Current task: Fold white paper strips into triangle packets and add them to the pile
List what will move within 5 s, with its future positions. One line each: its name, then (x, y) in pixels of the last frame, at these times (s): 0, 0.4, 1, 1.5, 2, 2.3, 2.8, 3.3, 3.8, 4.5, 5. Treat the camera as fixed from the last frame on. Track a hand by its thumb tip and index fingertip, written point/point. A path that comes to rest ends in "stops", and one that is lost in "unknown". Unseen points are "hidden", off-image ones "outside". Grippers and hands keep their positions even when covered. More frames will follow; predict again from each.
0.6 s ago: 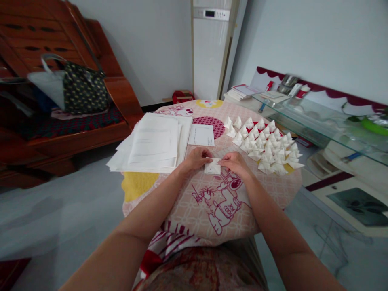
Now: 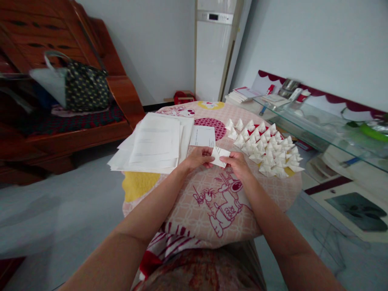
folded white paper: (220, 157) (219, 160) (219, 161) (219, 156) (216, 168) (215, 168) (217, 166) stops
left hand: (215, 160)/(216, 158) (216, 156)/(212, 160) (216, 158)/(213, 158) (211, 158)/(212, 156) (208, 169)/(211, 170) (207, 169)/(209, 172) (209, 167)/(210, 170) (211, 164)/(208, 168) stops
right hand: (219, 158)/(220, 160) (219, 162)/(217, 161) (219, 162)/(217, 160) (223, 158)/(224, 158) (225, 171)/(220, 172) (224, 171)/(222, 176) (222, 170)/(223, 174) (224, 167)/(225, 172) (223, 167)/(224, 171) (222, 167)/(223, 169) (218, 168)/(223, 167)

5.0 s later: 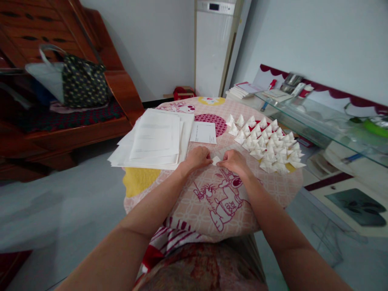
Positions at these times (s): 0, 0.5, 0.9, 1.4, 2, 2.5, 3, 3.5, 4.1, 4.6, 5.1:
folded white paper: (216, 161) (218, 162) (216, 161) (215, 160) (215, 160) (214, 161) (218, 156) (216, 152) (220, 148) stops
left hand: (209, 161)/(207, 162) (209, 161)/(207, 161) (209, 161)/(207, 161) (210, 162)/(208, 161) (208, 163)/(208, 161) (203, 163)/(210, 161) (214, 160)/(211, 161) (218, 157)/(213, 162) (220, 152)/(212, 154) (219, 148)/(210, 152) (218, 145)/(210, 154)
right hand: (218, 164)/(223, 163) (226, 164)/(225, 164) (216, 163)/(223, 163) (216, 162)/(223, 163) (217, 162)/(222, 162) (216, 163)/(223, 163) (218, 161)/(223, 164) (219, 153)/(222, 161) (224, 148)/(226, 158) (220, 145)/(224, 154) (222, 145)/(223, 156)

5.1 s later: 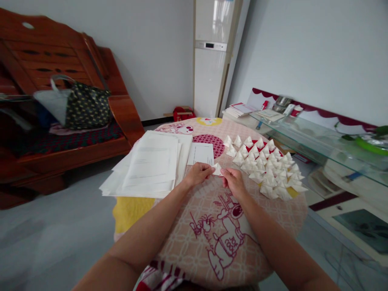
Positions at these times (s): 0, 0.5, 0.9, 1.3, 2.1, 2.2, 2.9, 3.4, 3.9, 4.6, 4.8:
folded white paper: (218, 170) (220, 172) (220, 173) (222, 172) (222, 166) (222, 166) (223, 169) (219, 173) (216, 175) (217, 179) (216, 180)
left hand: (216, 168)/(208, 178) (216, 171)/(217, 167) (215, 170)/(218, 167) (215, 172)/(221, 167) (219, 176)/(220, 166) (219, 175)/(220, 166) (224, 173)/(225, 170) (220, 165)/(219, 172) (218, 168)/(217, 175) (216, 172)/(217, 179) (219, 173)/(216, 180)
right hand: (221, 169)/(222, 179) (224, 167)/(221, 178) (223, 168)/(220, 177) (227, 165)/(221, 171) (220, 170)/(218, 172) (220, 170)/(218, 172) (224, 171)/(221, 173) (222, 174)/(216, 170) (221, 174)/(219, 173) (220, 173)/(220, 177) (219, 174)/(220, 179)

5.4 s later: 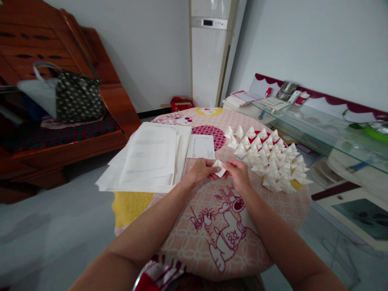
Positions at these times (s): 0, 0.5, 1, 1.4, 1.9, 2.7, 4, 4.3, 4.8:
folded white paper: (219, 168) (222, 179) (222, 177) (224, 171) (225, 170) (216, 177) stops
left hand: (224, 170)/(221, 172) (224, 181)/(218, 182) (227, 180)/(218, 180) (229, 177)/(219, 179) (228, 176)/(221, 178) (213, 176)/(213, 173) (209, 175)/(211, 179) (208, 173)/(209, 177) (209, 173)/(206, 176)
right hand: (222, 163)/(222, 168) (220, 170)/(222, 175) (221, 167)/(225, 173) (226, 162)/(228, 169) (225, 163)/(227, 170) (219, 172)/(220, 176) (220, 178)/(220, 184) (220, 176)/(218, 179) (219, 174)/(220, 178)

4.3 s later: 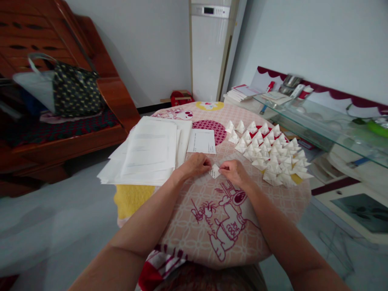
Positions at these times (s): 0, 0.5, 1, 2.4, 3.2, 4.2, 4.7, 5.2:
folded white paper: (215, 171) (214, 171) (214, 171) (215, 171) (220, 168) (219, 172) (219, 167) (219, 158)
left hand: (209, 168)/(210, 171) (209, 167)/(206, 171) (208, 168)/(207, 170) (212, 169)/(209, 169) (219, 167)/(215, 168) (219, 165)/(220, 164) (218, 162)/(217, 161) (220, 155)/(213, 157)
right hand: (220, 170)/(219, 173) (220, 169)/(220, 173) (218, 169)/(221, 173) (223, 171)/(220, 170) (221, 166)/(227, 171) (218, 169)/(226, 174) (219, 163)/(223, 172) (218, 164)/(229, 171)

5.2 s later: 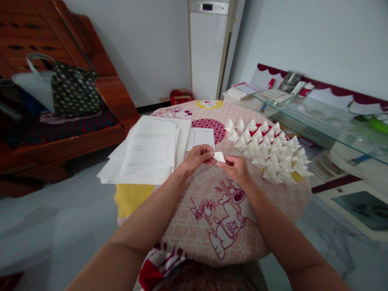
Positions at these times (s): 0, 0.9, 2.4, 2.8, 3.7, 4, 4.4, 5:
folded white paper: (219, 157) (218, 165) (218, 170) stops
left hand: (219, 154)/(213, 156) (211, 165)/(215, 166) (213, 171)/(210, 173) (210, 172)/(207, 174) (209, 170)/(208, 174) (208, 170)/(206, 173) (209, 170)/(205, 170) (215, 170)/(211, 171)
right hand: (218, 163)/(229, 170) (221, 167)/(221, 172) (221, 172)/(222, 176) (221, 172)/(220, 176) (223, 170)/(219, 173) stops

